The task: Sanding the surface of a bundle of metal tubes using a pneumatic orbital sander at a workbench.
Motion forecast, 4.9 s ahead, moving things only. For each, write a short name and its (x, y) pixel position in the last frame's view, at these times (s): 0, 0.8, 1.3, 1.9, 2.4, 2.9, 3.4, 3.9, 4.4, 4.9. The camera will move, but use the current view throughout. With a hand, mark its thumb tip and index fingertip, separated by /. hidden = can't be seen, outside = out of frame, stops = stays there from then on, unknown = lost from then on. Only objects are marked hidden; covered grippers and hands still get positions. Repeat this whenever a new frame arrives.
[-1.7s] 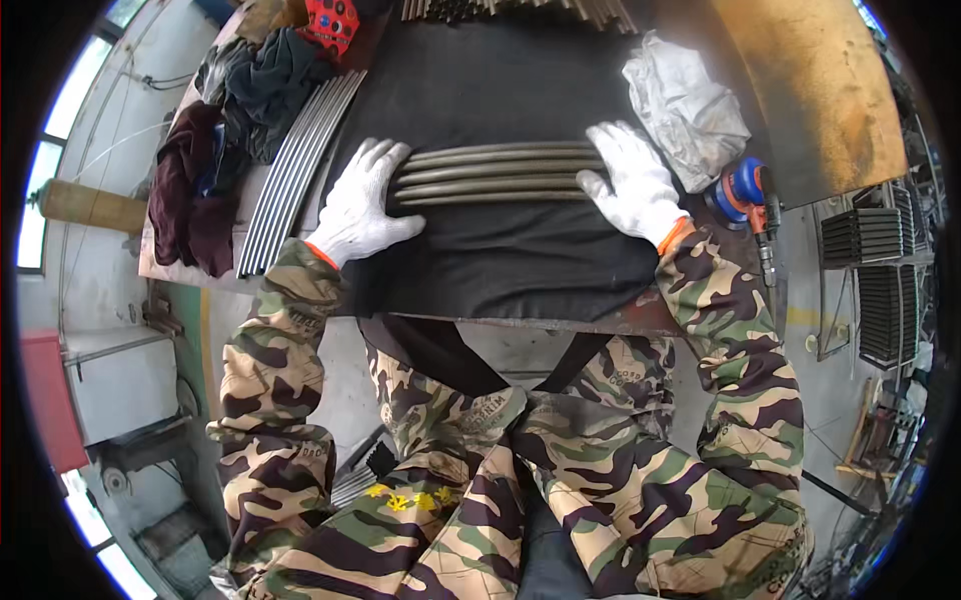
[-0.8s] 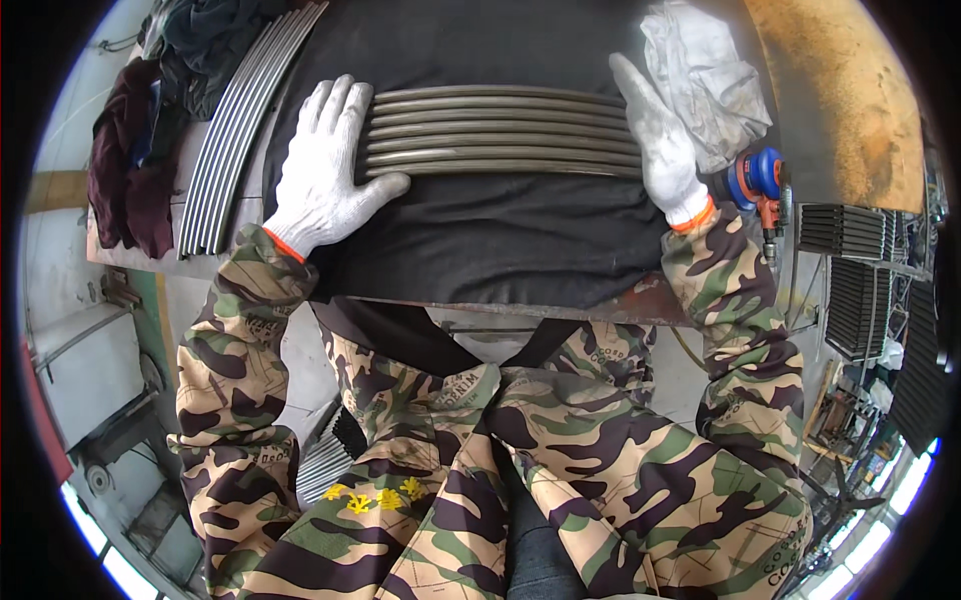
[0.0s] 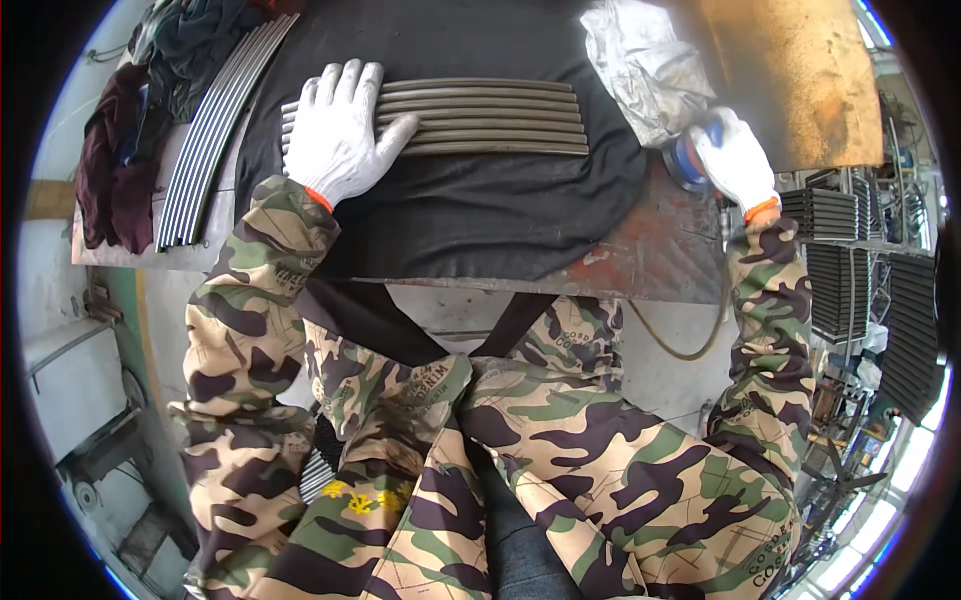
blue pneumatic orbital sander: (697, 154) (565, 125) (558, 108) (568, 104) (566, 112) (560, 122) (558, 133) (545, 117) (514, 98) (514, 110)
right hand: (696, 135)/(712, 117) (576, 99)/(584, 82) (557, 64)/(575, 55) (556, 64)/(572, 55) (554, 65)/(569, 55) (550, 79)/(563, 71) (550, 96)/(564, 85) (541, 82)/(556, 68) (503, 57)/(516, 46) (508, 74)/(519, 61)

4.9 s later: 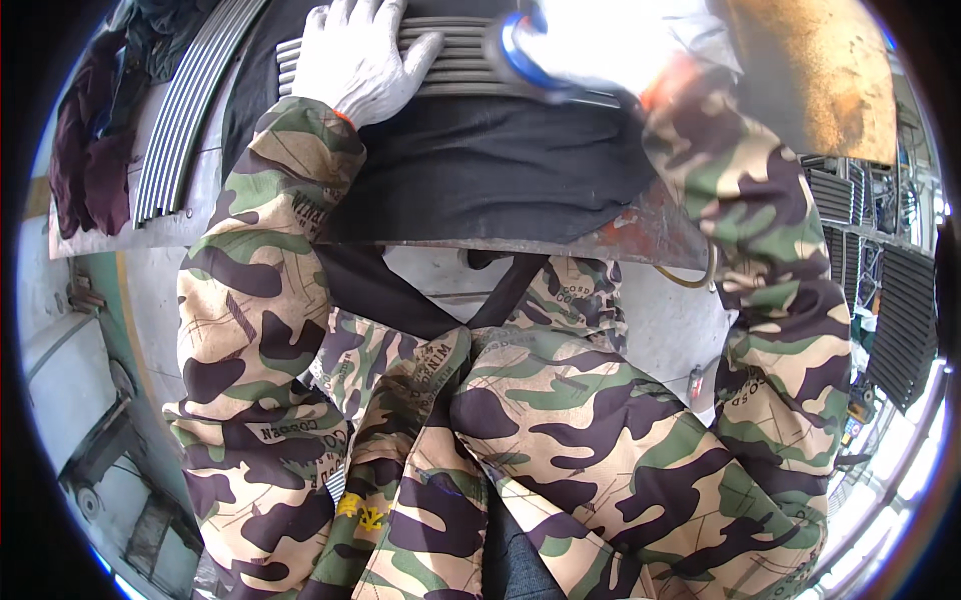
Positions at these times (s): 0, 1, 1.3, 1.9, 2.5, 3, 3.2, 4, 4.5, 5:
bundle of dark metal tubes: (447, 57) (441, 54) (442, 55) (450, 51) (449, 45) (451, 45) (456, 41) (458, 39) (445, 36) (461, 41)
blue pneumatic orbital sander: (535, 57) (510, 41) (514, 55) (577, 60) (561, 45) (533, 35) (533, 34) (593, 52) (581, 48) (559, 53)
left hand: (426, 39)/outside (415, 27)/outside (411, 26)/outside (418, 24)/outside (417, 23)/outside (419, 5)/outside (423, 7)/outside (402, 2)/outside (375, 11)/outside (417, 14)/outside
right hand: (525, 16)/(537, 3) (502, 1)/outside (504, 10)/(518, 0) (574, 15)/(588, 4) outside outside outside (589, 8)/outside outside (553, 15)/(565, 0)

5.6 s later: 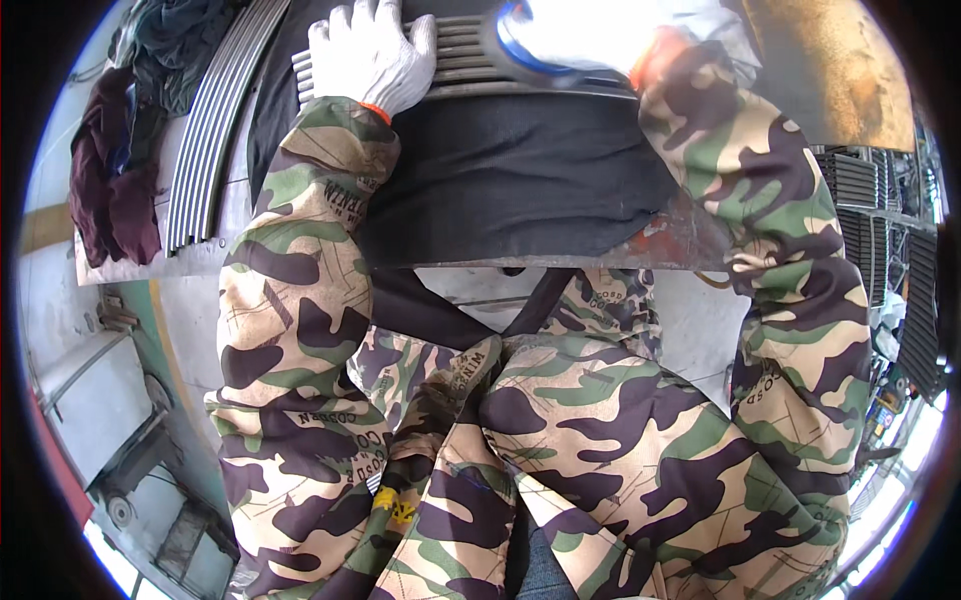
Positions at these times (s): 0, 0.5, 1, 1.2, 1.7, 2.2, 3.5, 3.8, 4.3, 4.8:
bundle of dark metal tubes: (463, 55) (466, 53) (458, 56) (456, 63) (459, 71) (452, 76) (455, 79) (458, 84) (447, 92) (446, 94)
blue pneumatic orbital sander: (532, 45) (555, 49) (582, 50) (581, 48) (577, 52) (580, 51) (530, 65) (521, 67) (502, 65) (525, 45)
left hand: (420, 24)/outside (424, 28)/outside (401, 33)/(389, 5) (408, 44)/(381, 12) (418, 60)/(389, 22) (415, 59)/(394, 17) (408, 61)/(383, 22) (415, 60)/(396, 23) (405, 72)/(380, 32) (391, 81)/(369, 42)
right hand: outside (543, 9)/outside (578, 7)/outside (575, 1)/outside (560, 22)/(560, 4) (568, 16)/(571, 5) (515, 36)/(512, 16) (504, 35)/(506, 18) (486, 33)/(484, 14) (509, 6)/outside

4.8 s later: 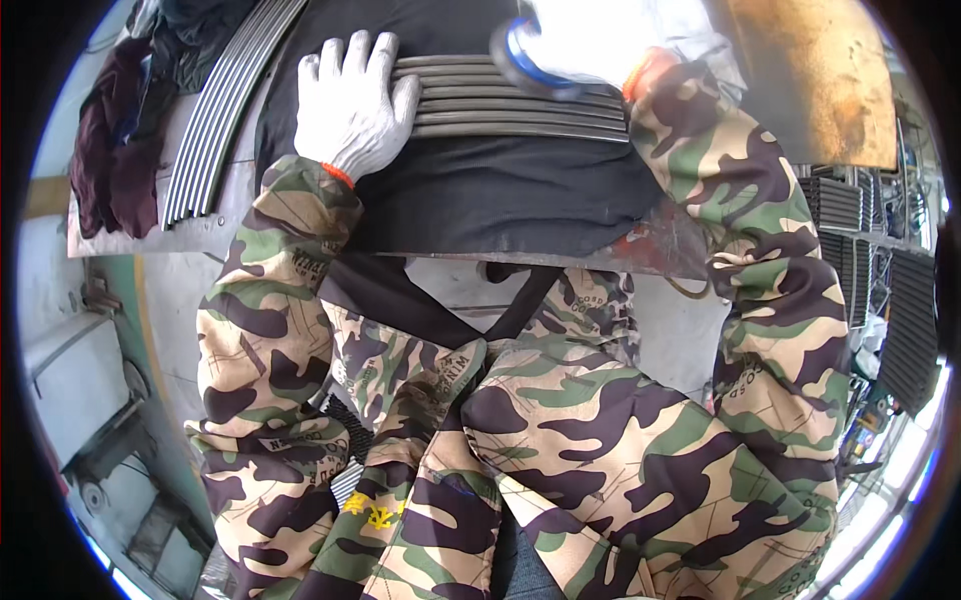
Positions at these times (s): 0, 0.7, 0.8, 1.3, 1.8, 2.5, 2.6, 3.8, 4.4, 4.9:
bundle of dark metal tubes: (458, 96) (472, 93) (477, 90) (474, 95) (469, 96) (476, 88) (488, 89) (476, 94) (470, 88) (469, 87)
blue pneumatic orbital sander: (538, 57) (576, 97) (581, 90) (587, 102) (571, 79) (544, 48) (559, 54) (585, 100) (554, 84) (523, 76)
left hand: (408, 78)/(392, 38) (401, 73)/(388, 32) (404, 70)/(392, 29) (400, 78)/(387, 33) (405, 79)/(392, 37) (408, 65)/(392, 24) (408, 66)/(393, 25) (405, 80)/(389, 44) (411, 59)/(397, 21) (427, 53)/(411, 17)
right hand: (527, 19)/(540, 10) (576, 65)/(582, 49) (581, 49)/(589, 36) (585, 66)/(593, 52) (562, 53)/(571, 41) (518, 6)/outside (521, 7)/outside (582, 62)/(593, 53) (548, 42)/(557, 31) (522, 39)/(528, 22)

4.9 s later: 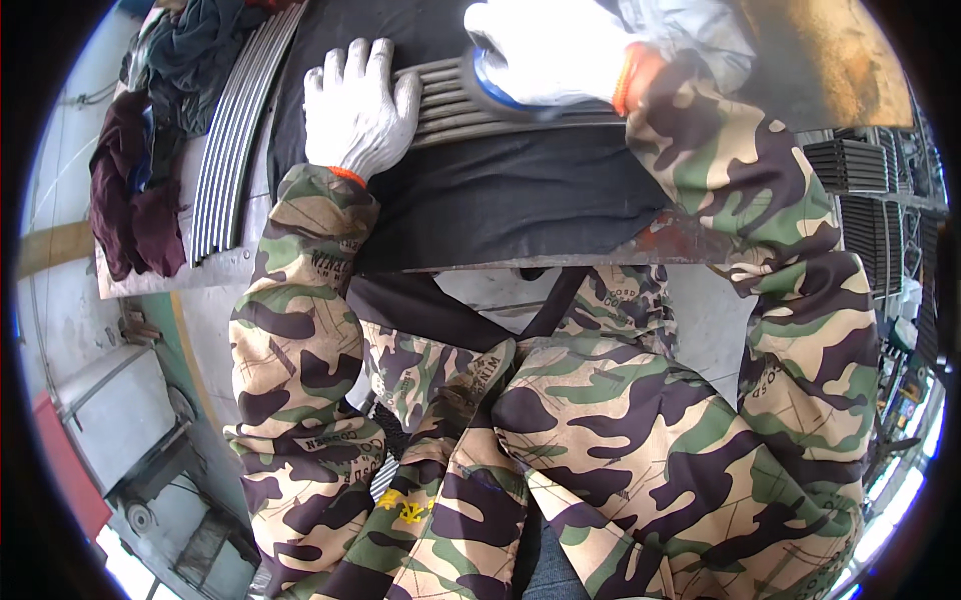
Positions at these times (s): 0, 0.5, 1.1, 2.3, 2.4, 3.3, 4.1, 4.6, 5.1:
blue pneumatic orbital sander: (508, 79) (503, 69) (574, 55) (542, 68) (545, 86) (530, 81) (534, 69) (566, 68) (580, 78)
left hand: (411, 73)/(388, 40) (409, 75)/(385, 44) (400, 74)/(379, 45) (399, 67)/(377, 37) (411, 64)/(388, 32) (420, 80)/(391, 37) (400, 68)/(372, 43) (400, 72)/(376, 46) (389, 71)/(373, 52)
right hand: (498, 43)/(501, 24) (488, 35)/(498, 21) (555, 26)/(565, 13) (527, 35)/(535, 22) (535, 44)/(543, 30) (525, 43)/(532, 27) (522, 38)/(528, 23) (556, 32)/(560, 18) (572, 46)/(577, 30)

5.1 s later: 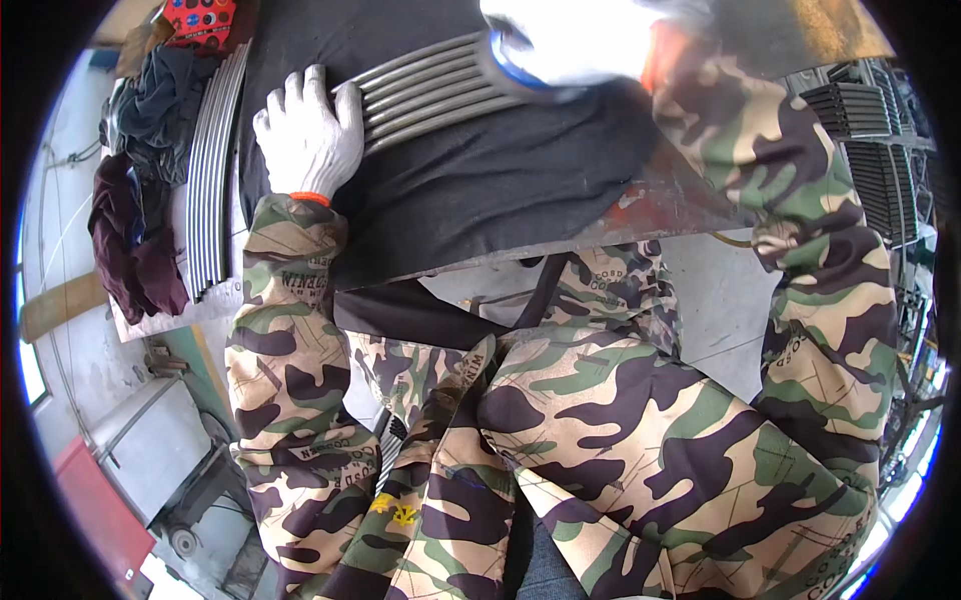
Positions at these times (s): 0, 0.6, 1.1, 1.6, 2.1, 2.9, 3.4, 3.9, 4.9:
bundle of dark metal tubes: (420, 91) (421, 99) (419, 105) (421, 111) (418, 109) (400, 111) (388, 115) (414, 104) (422, 95)
blue pneumatic orbital sander: (526, 61) (519, 44) (524, 58) (502, 58) (481, 56) (436, 83) (407, 107) (471, 55) (478, 41)
left hand: (348, 90)/(332, 75) (348, 103)/(321, 82) (350, 108)/(316, 80) (397, 133)/(347, 80) (389, 124)/(338, 84) (347, 105)/(319, 77) (341, 98)/(314, 73) (341, 95)/(317, 70) (329, 97)/(324, 82)
right hand: (509, 31)/(514, 14) (490, 20)/(493, 3) (501, 37)/(507, 21) (483, 29)/(493, 15) (454, 31)/(461, 16) (411, 55)/(407, 40) (380, 75)/(388, 57) (442, 28)/(453, 12) (449, 10)/outside

